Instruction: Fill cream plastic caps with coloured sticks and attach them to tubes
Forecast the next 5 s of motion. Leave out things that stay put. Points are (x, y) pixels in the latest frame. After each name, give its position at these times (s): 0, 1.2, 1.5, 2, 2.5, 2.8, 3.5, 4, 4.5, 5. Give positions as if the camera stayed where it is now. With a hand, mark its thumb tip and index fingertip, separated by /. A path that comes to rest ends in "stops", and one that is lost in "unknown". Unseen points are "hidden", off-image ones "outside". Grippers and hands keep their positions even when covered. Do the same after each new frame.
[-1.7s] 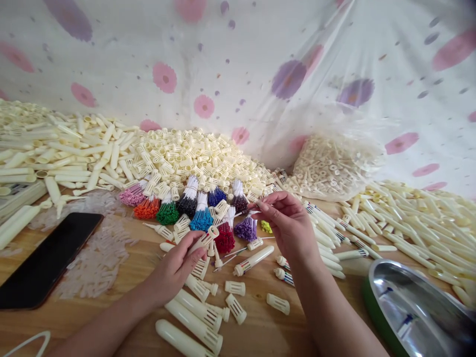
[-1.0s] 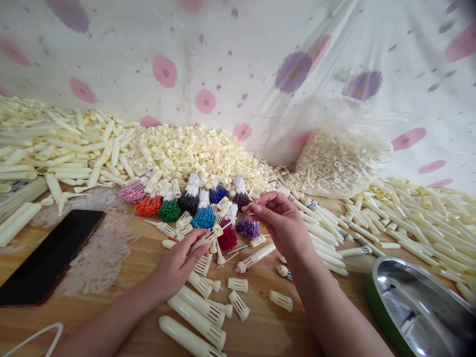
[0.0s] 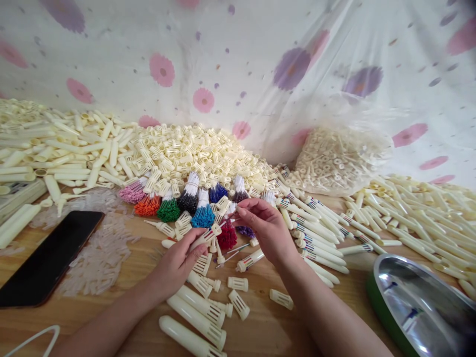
cream slotted pen tube: (198, 242) (196, 243) (194, 241) (179, 232) (184, 235) (184, 236) (190, 246) (195, 248) (192, 234) (191, 240)
dark brown-tipped stick: (227, 220) (216, 227) hidden hidden hidden hidden hidden hidden hidden hidden
left hand: (203, 244)/(207, 233) (204, 244)/(209, 235) (202, 243)/(205, 231) (188, 231)/(185, 227) (188, 237)/(189, 234) (189, 238)/(189, 236) (204, 249)/(202, 243) (208, 250)/(207, 246) (204, 236)/(197, 236) (207, 238)/(200, 238)
right hand: (238, 210)/(239, 208) (219, 226)/(221, 226) (222, 225)/(220, 224) (226, 221)/(230, 233) (221, 232)/(213, 232) (215, 236)/(206, 235) (221, 246)/(207, 241) (222, 248)/(216, 246) (258, 216)/(247, 216) (255, 231)/(249, 238)

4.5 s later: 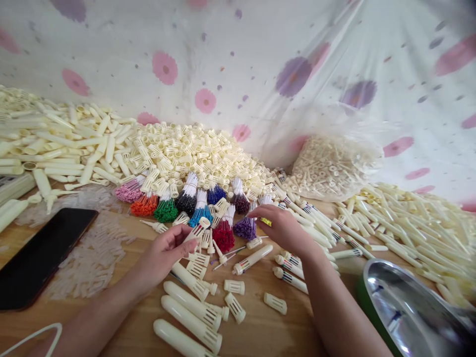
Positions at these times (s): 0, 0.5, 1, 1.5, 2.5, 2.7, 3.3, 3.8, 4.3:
cream slotted pen tube: (191, 236) (190, 242) (193, 251) (197, 252) (197, 250) (197, 249) (195, 247) (193, 246) (194, 242)
purple-tipped stick: hidden hidden (242, 235) (242, 220) (226, 222) (219, 226) hidden hidden hidden
left hand: (204, 238)/(196, 238) (207, 240)/(199, 240) (207, 242)/(206, 245) (208, 249)/(211, 244) (207, 247)/(207, 240) (206, 246)/(207, 239) (206, 247)/(206, 239) (204, 245)/(206, 238) (202, 242)/(203, 236)
right hand: (256, 220)/(246, 219) (253, 234)/(247, 241) (249, 238)/(241, 234) (263, 206)/(271, 206) (234, 219)/(236, 218) (223, 224)/(225, 224) (216, 230)/(219, 236) (217, 235)/(212, 241) (222, 228)/(219, 231)

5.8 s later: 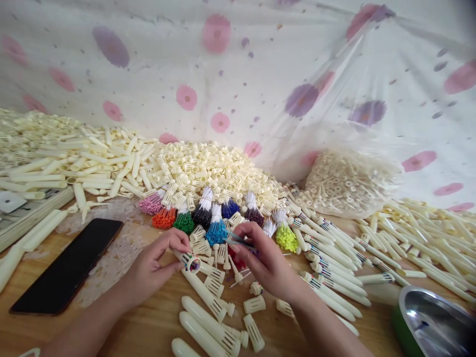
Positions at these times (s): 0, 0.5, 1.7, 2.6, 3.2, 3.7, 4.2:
cream slotted pen tube: (181, 258) (189, 263) (190, 262) (194, 251) (196, 252) stops
thin teal tool: (242, 242) (220, 269) (237, 257) (242, 297) stops
left hand: (186, 258)/(186, 255) (190, 266)/(201, 258) (195, 266)/(201, 253) (199, 255)/(199, 244) stops
right hand: (233, 244)/(231, 242) (231, 269)/(229, 266) (238, 257)/(237, 255) (287, 221)/(279, 223) (287, 228)/(283, 234) (288, 230)/(279, 232) (281, 231)/(275, 231)

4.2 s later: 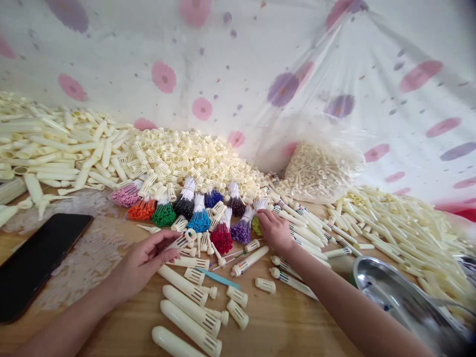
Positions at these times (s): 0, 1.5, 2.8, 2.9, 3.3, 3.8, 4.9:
cream slotted pen tube: (175, 246) (177, 252) (170, 256) (171, 256) (170, 254) stops
yellow-tipped stick: hidden hidden (213, 277) (210, 276) (213, 255) (203, 246) (206, 245)
left hand: (179, 249)/(182, 236) (182, 255)/(187, 244) (179, 258)/(172, 257) (179, 259)/(172, 258) (174, 258)/(172, 254) (176, 253)/(177, 248) (180, 258)/(178, 251)
right hand: (261, 218)/(256, 218) (263, 243)/(254, 245) (209, 274)/(208, 266) (209, 281)/(207, 273) (213, 258)/(207, 248) (206, 248)/(198, 242) (199, 255)/(190, 249)

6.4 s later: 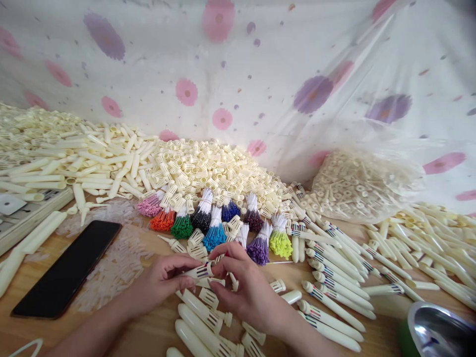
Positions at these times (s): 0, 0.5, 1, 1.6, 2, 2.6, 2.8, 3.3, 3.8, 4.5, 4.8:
cream slotted pen tube: (190, 275) (190, 264) (182, 278) (178, 275) (184, 281) (179, 287) (181, 285) (183, 282) (178, 262) (151, 238) (147, 244)
left hand: (196, 280)/(206, 268) (195, 272)/(194, 258) (187, 280)/(181, 277) (188, 288)/(183, 273) (195, 291)/(193, 273) (192, 281)/(194, 271) (196, 281)/(197, 272) (202, 277)/(199, 266) (185, 269)/(178, 257) (162, 236)/(151, 229) (163, 236)/(150, 229)
right hand: (215, 284)/(213, 283) (222, 259)/(218, 257) (227, 261)/(237, 279) (201, 291)/(194, 286) (204, 279)/(209, 284) (198, 277)/(212, 268) (203, 277)/(214, 269) (218, 266)/(220, 266) (228, 244)/(241, 255) (235, 289)/(241, 300) outside

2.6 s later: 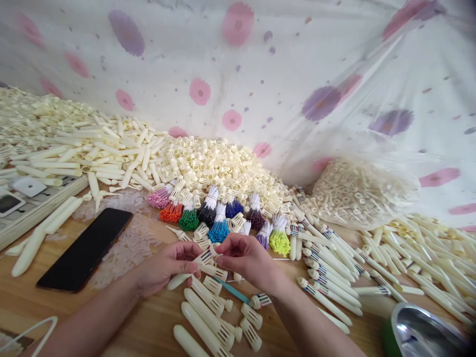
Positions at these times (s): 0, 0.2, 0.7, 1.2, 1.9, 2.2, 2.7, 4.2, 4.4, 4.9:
cream slotted pen tube: (190, 271) (191, 270) (193, 267) (188, 249) (163, 227) (160, 232) (171, 234) (194, 255) (194, 257) (200, 254)
cream plastic end cap: hidden hidden hidden hidden hidden hidden hidden (216, 254) (215, 253) (223, 247)
left hand: (203, 266)/(202, 259) (205, 267)/(204, 260) (210, 263)/(206, 255) (194, 256)/(188, 245) (173, 226)/(163, 219) (175, 226)/(163, 219) (182, 233)/(173, 228) (195, 253)/(197, 251) (199, 259)/(201, 252) (209, 256)/(214, 246)
right hand: (209, 262)/(219, 257) (211, 264)/(221, 258) (223, 256)/(225, 256) (235, 237)/(245, 247) (237, 278)/(242, 288) outside (242, 289)/(233, 284) (211, 259)/(218, 256) (219, 245)/(223, 261) (225, 231)/(227, 252)

